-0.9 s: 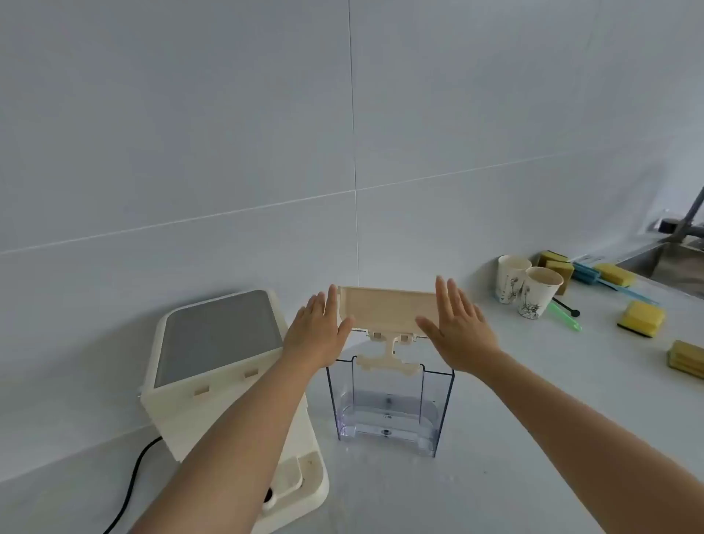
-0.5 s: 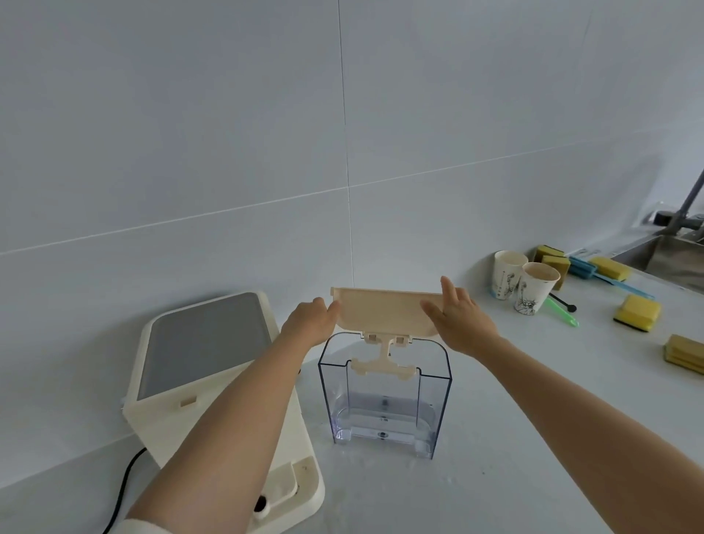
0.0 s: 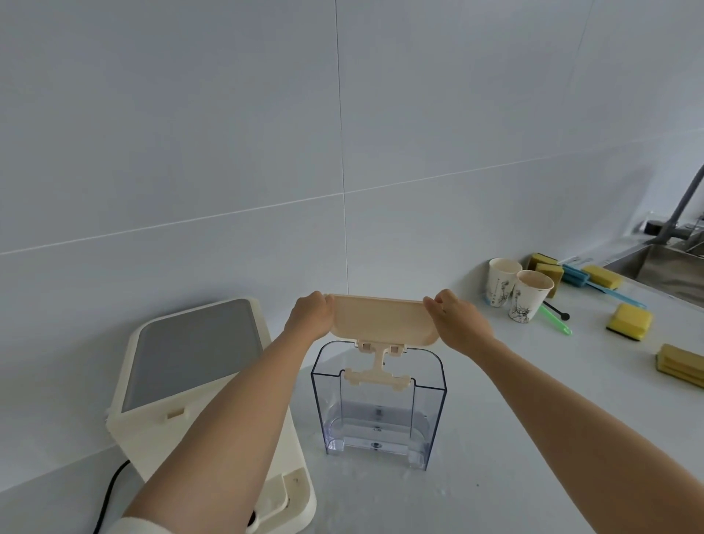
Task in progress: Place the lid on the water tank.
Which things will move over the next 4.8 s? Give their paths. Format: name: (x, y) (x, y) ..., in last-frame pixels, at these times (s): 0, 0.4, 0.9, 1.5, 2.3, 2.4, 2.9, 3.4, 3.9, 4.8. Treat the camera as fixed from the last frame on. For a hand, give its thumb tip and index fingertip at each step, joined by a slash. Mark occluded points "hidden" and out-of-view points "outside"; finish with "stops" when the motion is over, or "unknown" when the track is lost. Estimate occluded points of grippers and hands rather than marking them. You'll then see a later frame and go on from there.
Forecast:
cream plastic tank lid: (384, 320) (382, 328) (379, 355) (380, 361) (368, 361) (369, 361) (377, 369) (373, 396) (374, 399) (380, 399)
clear plastic water tank: (378, 411) (378, 411) (378, 411) (378, 411) (377, 414) (378, 414) (381, 423) (380, 454) (375, 461) (376, 459)
left hand: (324, 295)/(322, 317) (316, 298)/(307, 323) (304, 343)/(303, 358) (305, 357)/(304, 358) (352, 364)/(320, 377) (353, 364)/(321, 376) (345, 361)/(321, 368) (346, 362)/(352, 364) (364, 367)/(362, 359) (412, 439)/(360, 389)
right hand: (432, 302)/(435, 313) (433, 307)/(448, 332) (434, 347)/(440, 356) (428, 360)/(433, 345) (397, 349)/(419, 336) (396, 349)/(418, 339) (396, 364)/(418, 371) (374, 410)/(404, 421) (365, 417)/(398, 428) (349, 362)/(344, 358)

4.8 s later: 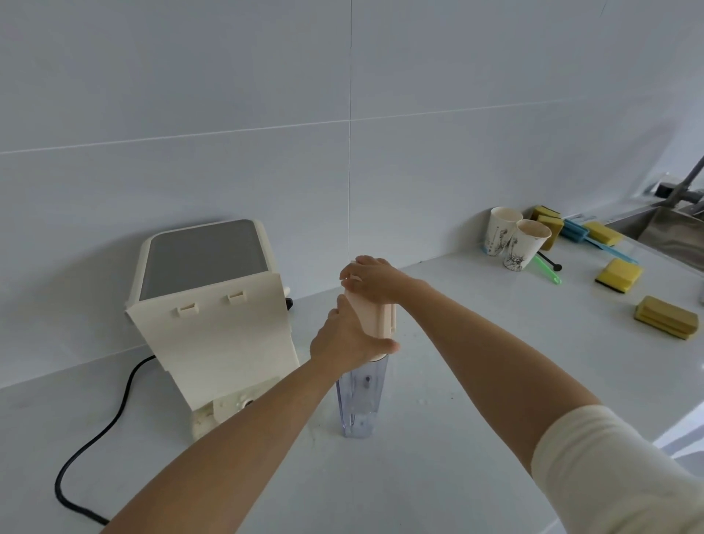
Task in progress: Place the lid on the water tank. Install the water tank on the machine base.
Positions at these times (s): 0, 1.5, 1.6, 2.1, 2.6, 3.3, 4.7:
cream plastic tank lid: (371, 313) (373, 303) (374, 304) (377, 302) (378, 301) (275, 267) (221, 294)
clear plastic water tank: (364, 366) (371, 353) (372, 353) (373, 354) (374, 352) (284, 340) (231, 361)
left hand: (397, 343)/(354, 304) (343, 332)/(311, 279) (346, 340)/(325, 288) (349, 351)/(331, 310) (350, 351)/(332, 312) (247, 349)/(237, 310) (189, 374)/(177, 337)
right hand: (345, 280)/(341, 279) (397, 288)/(411, 279) (394, 291)/(420, 268) (401, 359)/(415, 314) (400, 366)/(415, 326) (323, 343)/(335, 303) (267, 364)/(273, 316)

